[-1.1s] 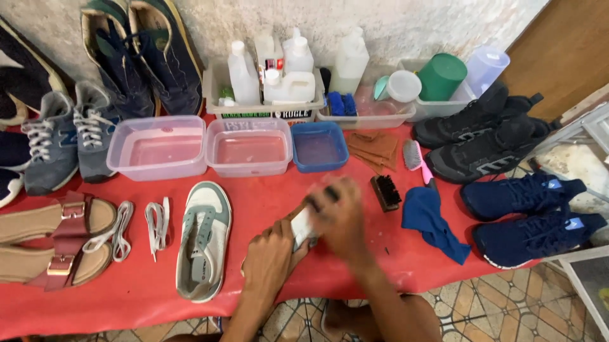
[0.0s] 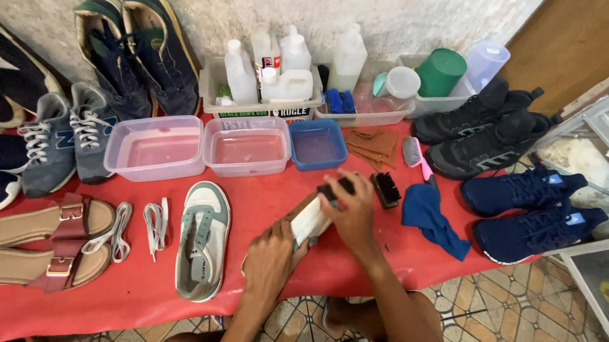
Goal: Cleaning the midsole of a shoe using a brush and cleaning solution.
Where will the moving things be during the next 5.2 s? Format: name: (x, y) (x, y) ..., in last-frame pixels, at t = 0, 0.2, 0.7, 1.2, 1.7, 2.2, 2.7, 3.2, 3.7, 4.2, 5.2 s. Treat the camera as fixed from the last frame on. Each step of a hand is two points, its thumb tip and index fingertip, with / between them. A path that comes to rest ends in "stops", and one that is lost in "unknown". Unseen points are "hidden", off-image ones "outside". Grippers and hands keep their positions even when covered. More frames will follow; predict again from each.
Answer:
dark scrubbing brush: (337, 189) (316, 211) (341, 187) (321, 208) (344, 186) (321, 206) (335, 188) (318, 201) (324, 198) (315, 204) (331, 194)
right hand: (321, 198)/(325, 177) (301, 229)/(298, 211) (326, 196)/(332, 175) (306, 229)/(304, 209) (330, 194)/(336, 175) (305, 223)/(305, 204) (316, 198)/(320, 178) (303, 211)/(300, 198) (304, 210)/(302, 192) (302, 221)/(300, 202) (317, 210)/(318, 189)

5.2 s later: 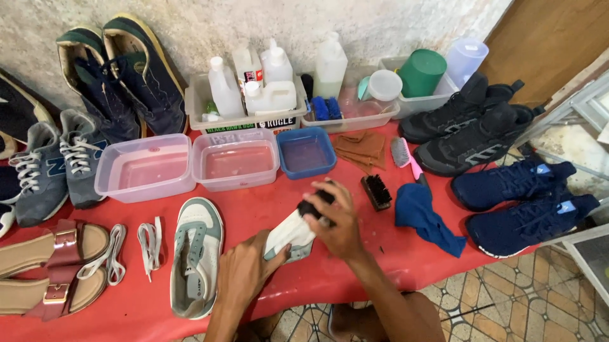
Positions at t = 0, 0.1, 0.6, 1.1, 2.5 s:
dark scrubbing brush: (317, 202) (331, 191) (325, 197) (313, 208) (319, 199)
right hand: (305, 220)/(304, 199) (321, 198)/(322, 180) (313, 208)/(314, 189) (298, 219)/(295, 214) (304, 210)/(301, 192)

